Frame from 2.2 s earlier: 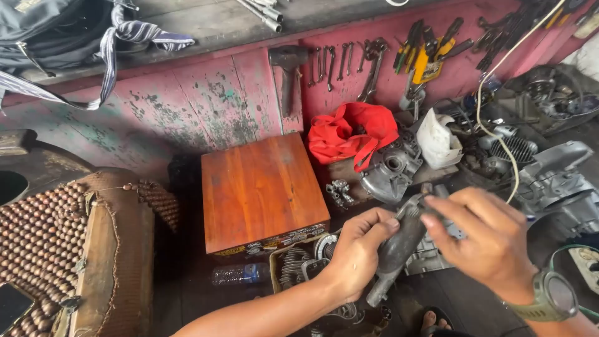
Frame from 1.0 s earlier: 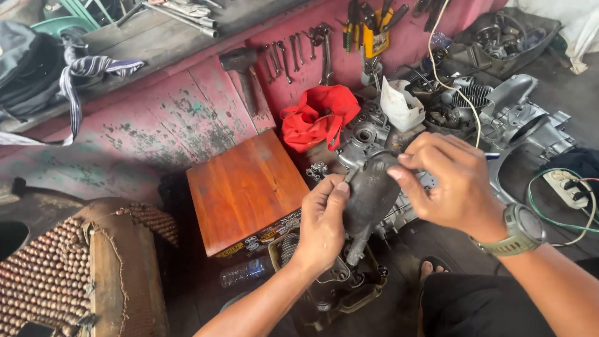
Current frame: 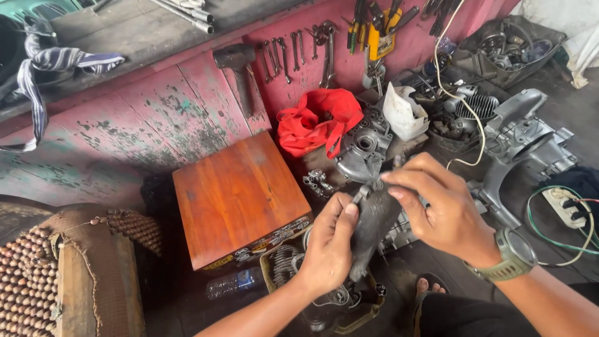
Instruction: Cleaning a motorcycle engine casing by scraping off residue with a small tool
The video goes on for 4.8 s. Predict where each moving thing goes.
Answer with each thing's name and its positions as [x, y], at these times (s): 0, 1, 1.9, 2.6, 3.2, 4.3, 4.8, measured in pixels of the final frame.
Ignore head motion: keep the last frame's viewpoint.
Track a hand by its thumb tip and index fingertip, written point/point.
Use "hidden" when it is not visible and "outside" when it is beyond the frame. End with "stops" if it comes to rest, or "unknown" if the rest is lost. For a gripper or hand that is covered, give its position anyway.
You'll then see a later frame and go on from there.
grey metal engine cover: [373, 221] [369, 228] [377, 224] [369, 232] [368, 235] [364, 241] [366, 219]
blue-handled toothbrush: [412, 178] [411, 201] [428, 180] [428, 188] [429, 194] [404, 224] [420, 206]
left hand: [351, 206]/[350, 226] [351, 219]/[348, 236] [358, 222]/[357, 240] [347, 223]/[350, 240] [356, 224]/[354, 242] [357, 226]/[351, 245] [361, 225]/[356, 243]
right hand: [395, 189]/[385, 178] [389, 213]/[387, 214] [411, 202]/[404, 211] [396, 217]/[397, 220] [391, 220]/[388, 222] [390, 223]/[383, 226] [394, 210]/[411, 224]

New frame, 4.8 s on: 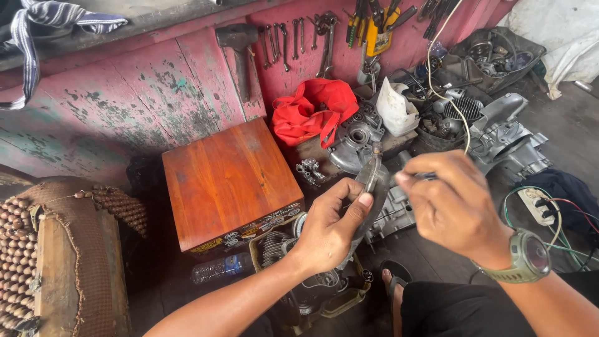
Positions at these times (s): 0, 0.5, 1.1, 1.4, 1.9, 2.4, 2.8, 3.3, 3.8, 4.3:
grey metal engine cover: [372, 190] [373, 189] [373, 190] [367, 195] [365, 200] [366, 200] [368, 201] [374, 185] [380, 191] [379, 197]
blue-handled toothbrush: [426, 176] [419, 179] [420, 183] [422, 185] [418, 183] [427, 182] [440, 176] [444, 176] [442, 182] [448, 174]
left hand: [366, 195]/[360, 213] [368, 196]/[361, 213] [369, 200]/[362, 216] [370, 205]/[360, 219] [378, 209]/[363, 220] [377, 211]/[365, 220] [376, 212]/[363, 221] [361, 207]/[364, 209] [362, 206]/[371, 205] [375, 214]/[355, 215]
right hand: [400, 180]/[416, 193] [406, 172]/[404, 169] [403, 176]/[395, 166] [405, 173]/[395, 162] [403, 178]/[386, 170] [396, 190]/[385, 182] [418, 173]/[390, 170] [422, 166]/[416, 153] [412, 173]/[410, 163] [419, 172]/[401, 166]

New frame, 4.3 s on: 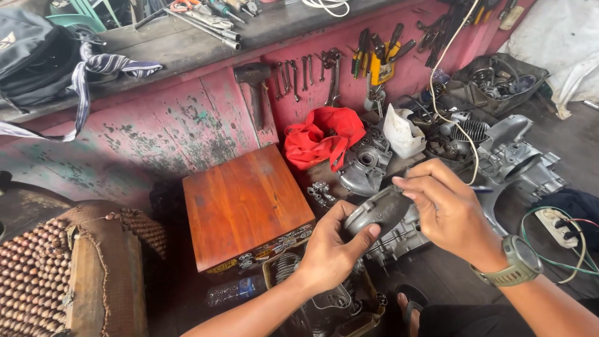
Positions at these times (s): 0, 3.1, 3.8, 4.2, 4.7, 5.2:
grey metal engine cover: [379, 212] [391, 207] [380, 221] [366, 214] [373, 214] [379, 220]
blue-handled toothbrush: [440, 188] [465, 193] [456, 201] [411, 203] [418, 190] [425, 198]
left hand: [376, 227]/[359, 229] outside [381, 246]/[368, 209] [363, 229]/[354, 225] [366, 222]/[359, 211] [377, 225]/[370, 211]
right hand: [414, 188]/[397, 182] [406, 208]/[399, 191] [400, 218]/[397, 212] [386, 212]/[370, 195] [403, 190]/[387, 171] [404, 199]/[388, 185]

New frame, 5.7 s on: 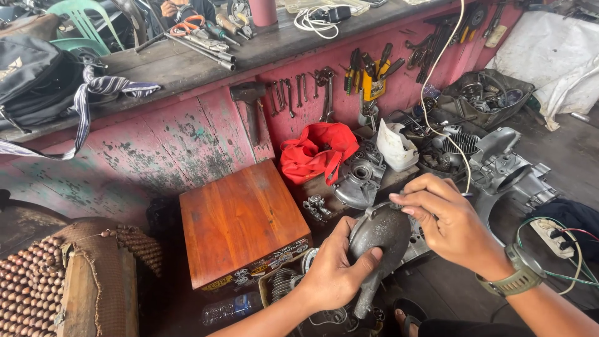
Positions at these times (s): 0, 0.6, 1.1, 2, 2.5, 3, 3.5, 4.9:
grey metal engine cover: [380, 242] [380, 236] [378, 229] [378, 233] [378, 233] [378, 233] [376, 234] [366, 239]
blue-handled toothbrush: [426, 201] [434, 201] [423, 198] [421, 183] [419, 186] [416, 187] [420, 185] [399, 209]
left hand: [378, 249]/[371, 234] [383, 252]/[374, 238] [383, 249]/[368, 240] [385, 244]/[372, 233] [385, 247]/[371, 236] [386, 248]/[375, 232] [382, 241]/[373, 238] [378, 241]/[350, 244]
right hand: [406, 209]/[391, 197] [418, 209]/[403, 206] [407, 204]/[404, 205] [403, 206]/[405, 212] [402, 211]/[398, 213] [405, 215]/[395, 218] [403, 217]/[397, 220] [398, 216]/[381, 214]

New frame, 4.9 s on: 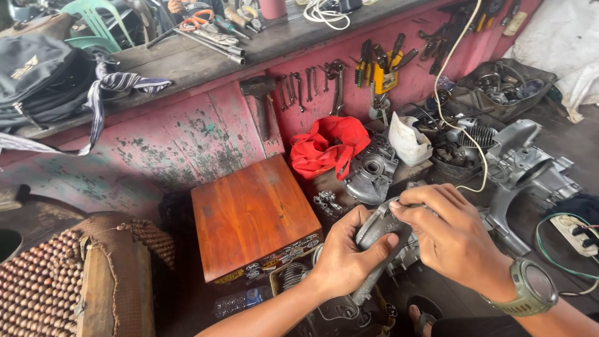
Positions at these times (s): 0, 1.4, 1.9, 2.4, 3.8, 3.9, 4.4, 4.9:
grey metal engine cover: [382, 234] [381, 227] [385, 219] [387, 222] [387, 216] [387, 216] [381, 222] [382, 219]
blue-handled toothbrush: [416, 204] [426, 203] [445, 206] [443, 220] [452, 207] [448, 214] [426, 228] [430, 224]
right hand: [415, 211]/[398, 209] [408, 212]/[401, 200] [424, 196]/[422, 192] [412, 212]/[418, 209] [428, 196]/[421, 184] [423, 199]/[415, 187] [403, 220]/[398, 208] [407, 211]/[406, 205]

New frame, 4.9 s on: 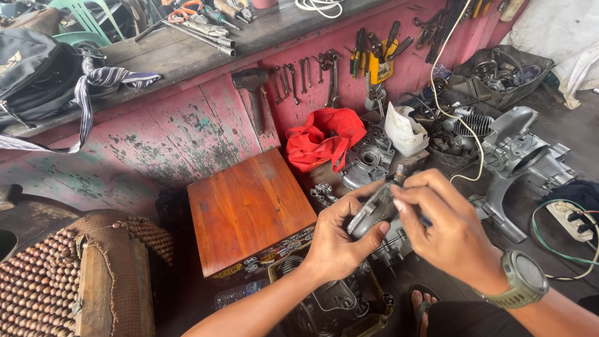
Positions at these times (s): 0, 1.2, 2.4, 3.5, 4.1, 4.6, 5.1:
blue-handled toothbrush: [423, 215] [413, 221] [444, 192] [454, 190] [458, 194] [450, 181] [445, 194]
left hand: [385, 224]/[358, 228] [384, 224]/[358, 227] [379, 218]/[353, 223] [368, 218]/[350, 221] [367, 218]/[348, 223] [376, 229]/[351, 231] [378, 232]/[349, 235]
right hand: [399, 203]/[399, 198] [394, 211]/[390, 201] [427, 182]/[421, 169] [435, 181]/[432, 171] [438, 178]/[434, 172] [433, 176]/[432, 166] [428, 190]/[432, 185]

